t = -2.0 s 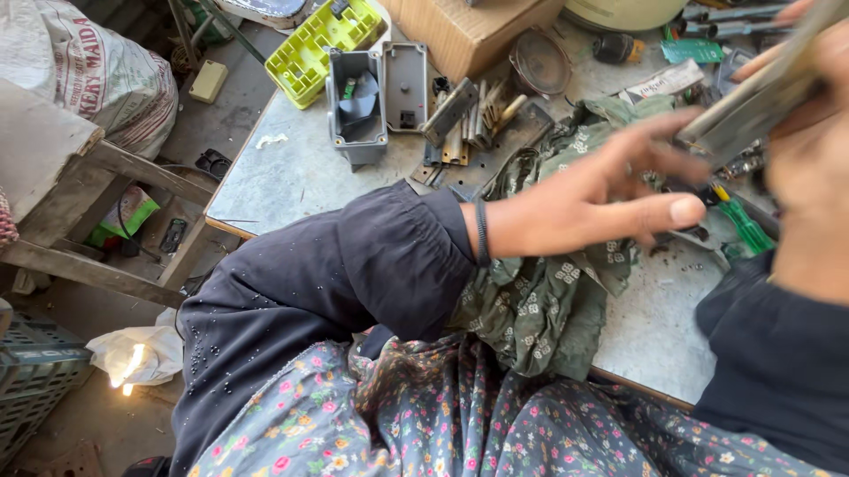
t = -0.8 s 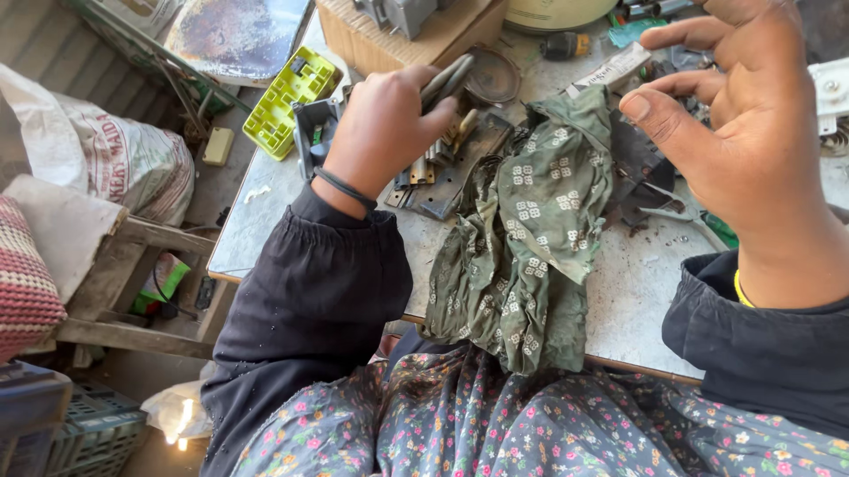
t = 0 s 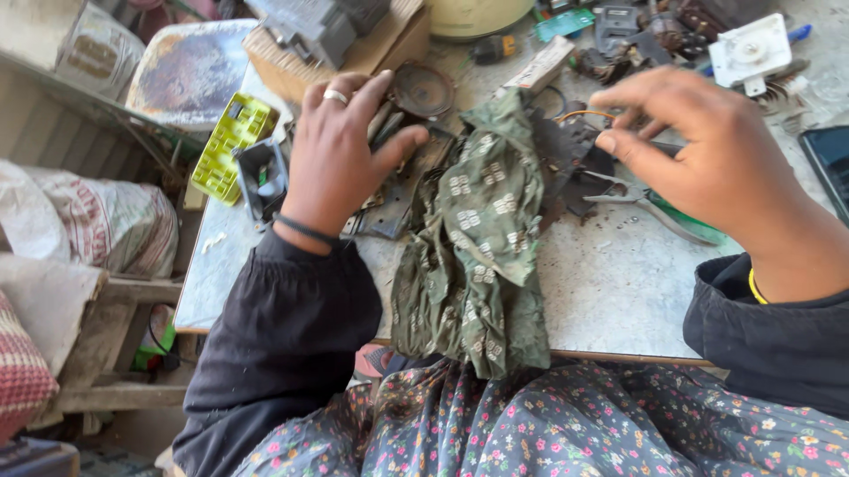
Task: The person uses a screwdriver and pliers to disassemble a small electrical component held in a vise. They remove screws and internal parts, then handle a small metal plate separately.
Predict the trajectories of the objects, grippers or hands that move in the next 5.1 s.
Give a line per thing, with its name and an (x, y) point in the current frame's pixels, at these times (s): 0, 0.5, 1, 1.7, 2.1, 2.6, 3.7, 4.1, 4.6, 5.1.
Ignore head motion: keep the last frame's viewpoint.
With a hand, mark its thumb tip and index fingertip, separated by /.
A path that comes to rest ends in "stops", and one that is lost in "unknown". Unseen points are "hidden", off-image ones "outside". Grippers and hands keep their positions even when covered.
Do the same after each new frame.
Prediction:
green patterned cloth: (478, 238) (480, 248) (464, 249) (469, 263) (474, 263) (472, 264) (465, 248) (460, 240) (465, 264) (469, 266)
dark electrical contactor with copper coil: (568, 156) (568, 156) (549, 160) (532, 158) (533, 157) (530, 158) (528, 157) (491, 102) (490, 134) (502, 138)
large green-handled screwdriver: (670, 212) (670, 212) (670, 212) (670, 212) (670, 212) (665, 195) (755, 146) (792, 135) (690, 178) (728, 183)
left hand: (424, 135)/(385, 78) (529, 197)/(529, 109) (501, 201)/(534, 74) (501, 220)/(506, 85) (504, 217)/(505, 79) (503, 217)/(513, 80) (514, 177)/(511, 91) (490, 151)/(472, 72) (504, 191)/(494, 69) (513, 198)/(516, 90)
right hand: (606, 147)/(603, 106) (684, 238)/(697, 190) (699, 258)/(700, 179) (689, 255)/(675, 188) (697, 230)/(678, 173) (679, 210)/(683, 171) (788, 153)/(794, 137) (795, 157)/(813, 141) (697, 166)/(698, 143) (707, 174)/(714, 152)

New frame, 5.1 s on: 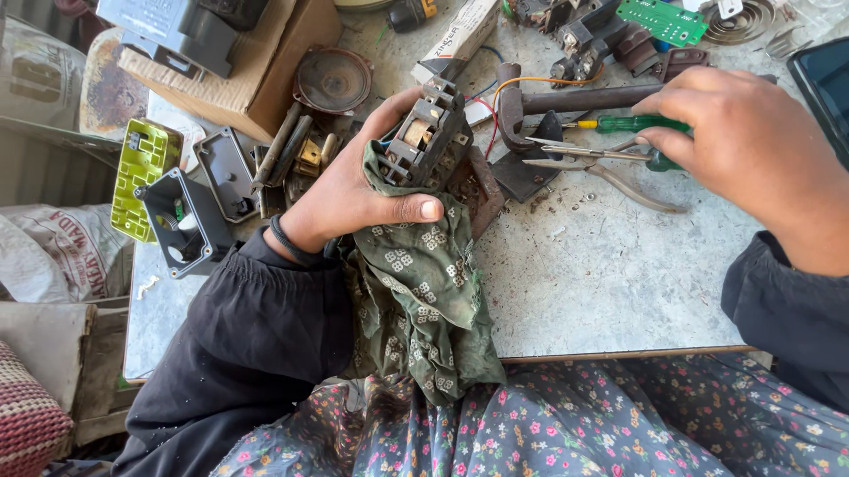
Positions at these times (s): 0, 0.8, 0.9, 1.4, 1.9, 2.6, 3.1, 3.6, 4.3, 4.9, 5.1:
green patterned cloth: (424, 278) (422, 291) (419, 286) (426, 262) (430, 232) (431, 243) (429, 251) (427, 262) stops
dark electrical contactor with copper coil: (427, 139) (402, 149) (397, 145) (417, 138) (414, 127) (418, 134) (416, 141) (423, 157) (414, 144) stops
small green screwdriver with yellow collar: (604, 123) (675, 88) (637, 117) (548, 163) (553, 176) (555, 169) (552, 171) (555, 186) (545, 159) (552, 165) (552, 168)
left hand: (435, 218)/(422, 91) (412, 212)/(401, 89) (403, 206)/(402, 85) (419, 191)/(432, 74) (414, 177)/(432, 71) (423, 190)/(437, 75) (421, 198)/(434, 82) (423, 218)/(445, 87) (426, 205)/(426, 84) stops
right hand: (649, 142)/(653, 116) (702, 115)/(694, 96) (669, 141)/(645, 120) (577, 163)/(543, 205) (584, 178)/(553, 218) (589, 167)/(564, 219) (584, 163)/(561, 221) (572, 194)/(545, 211) (550, 190)/(534, 156) (562, 191)/(539, 167) (564, 195)/(545, 172)

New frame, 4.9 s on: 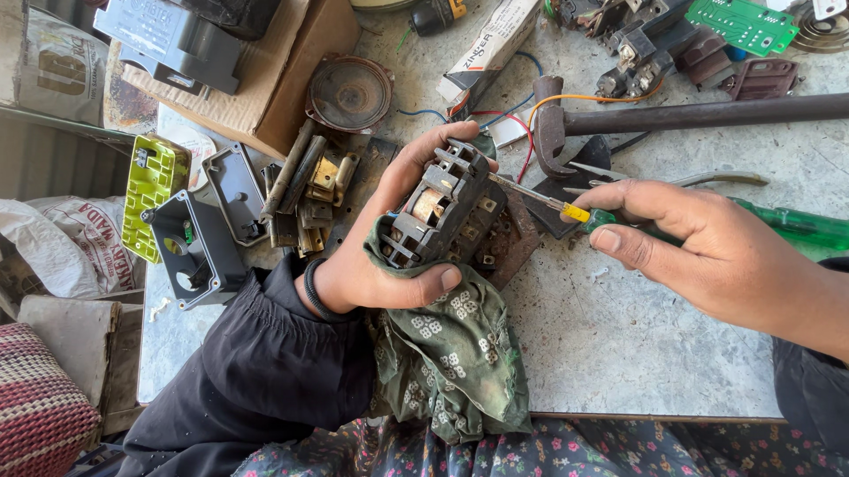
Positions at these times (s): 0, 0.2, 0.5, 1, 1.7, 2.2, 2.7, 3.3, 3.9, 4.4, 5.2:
dark electrical contactor with copper coil: (440, 208) (440, 208) (441, 209) (442, 211) (456, 224) (455, 220) (456, 217) (454, 213) stops
small green screwdriver with yellow collar: (593, 219) (592, 218) (595, 224) (593, 224) (602, 228) (607, 218) (607, 213) (602, 206) (610, 199) (607, 207) (607, 211)
right hand: (603, 246)/(575, 212) (605, 247)/(581, 215) (606, 249)/(583, 219) (606, 246)/(580, 218) (600, 252)/(574, 202) (624, 251)/(582, 200) (624, 233)/(577, 193) (610, 235)/(577, 188) (606, 224)/(631, 188) (603, 233)/(621, 189) (600, 238)/(603, 183)

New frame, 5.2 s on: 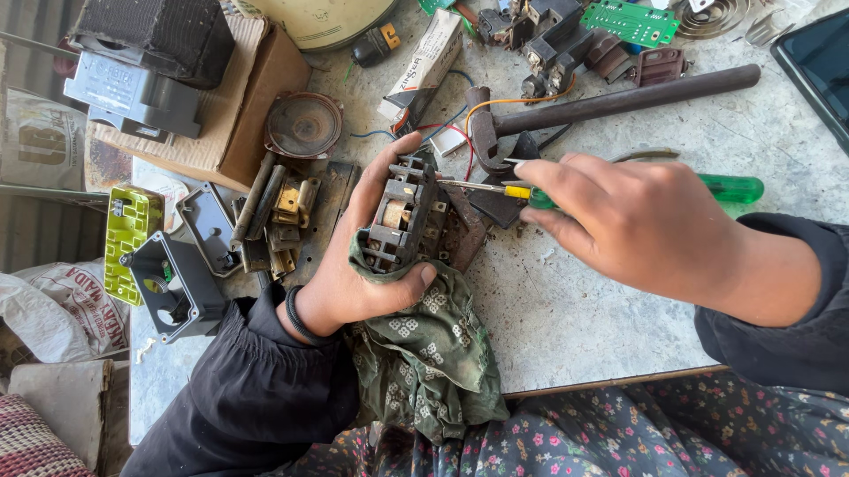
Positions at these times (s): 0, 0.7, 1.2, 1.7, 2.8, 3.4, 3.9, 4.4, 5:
right hand: (537, 221)/(528, 171) (541, 218)/(518, 176) (550, 218)/(511, 184) (554, 217)/(511, 181) (556, 210)/(523, 177) (558, 213)/(551, 179) (563, 204)/(557, 180) (564, 204)/(550, 183) (560, 203)/(542, 186)

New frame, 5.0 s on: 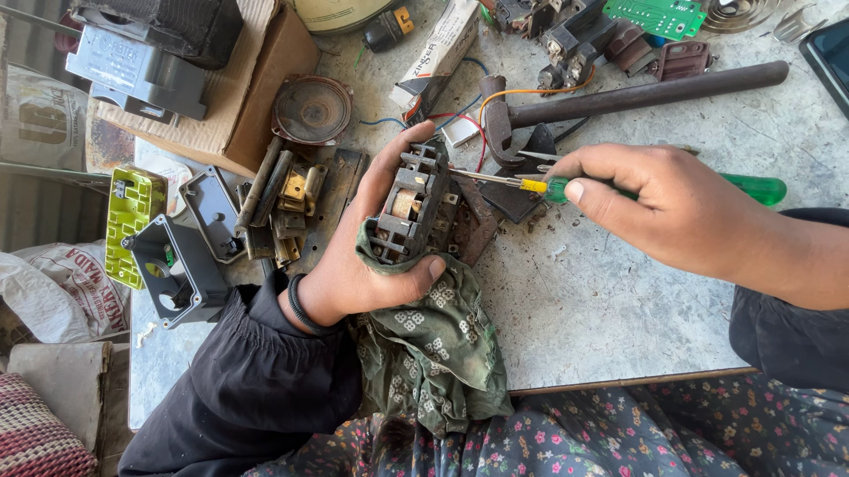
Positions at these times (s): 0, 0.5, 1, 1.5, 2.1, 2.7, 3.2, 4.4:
right hand: (575, 195)/(556, 178) (559, 218)/(548, 164) (570, 209)/(552, 167) (564, 217)/(535, 174) (560, 214)/(549, 172) (572, 212)/(533, 176) (583, 216)/(535, 181) (572, 216)/(530, 179)

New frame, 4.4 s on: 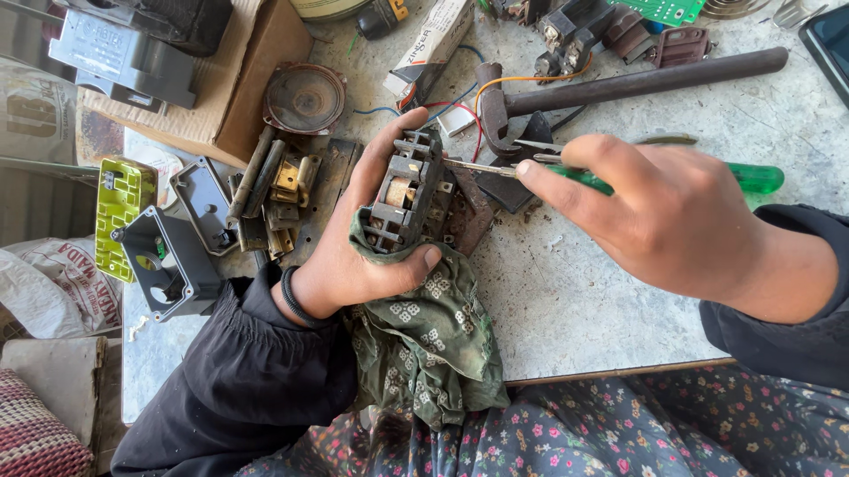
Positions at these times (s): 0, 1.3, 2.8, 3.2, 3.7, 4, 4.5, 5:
dark electrical contactor with copper coil: (409, 195) (409, 198) (415, 215) (415, 209) (417, 205) (416, 200) (388, 191) (373, 191)
small green screwdriver with yellow collar: (557, 172) (549, 172) (557, 246) (547, 244) (544, 238) (544, 236) (519, 228) (501, 223)
left hand: (429, 258)/(409, 123) (431, 263)/(412, 127) (426, 285)/(411, 133) (428, 276)/(411, 127) (434, 272)/(411, 126) (435, 269)/(409, 123) (417, 250)/(384, 108) (405, 246)/(363, 117)
right hand: (569, 203)/(526, 165) (565, 201)/(530, 154) (562, 270)/(535, 233) (554, 266)/(527, 228) (557, 264)/(529, 222) (555, 263)/(530, 222) (520, 251)/(494, 213) (529, 243)/(468, 201)

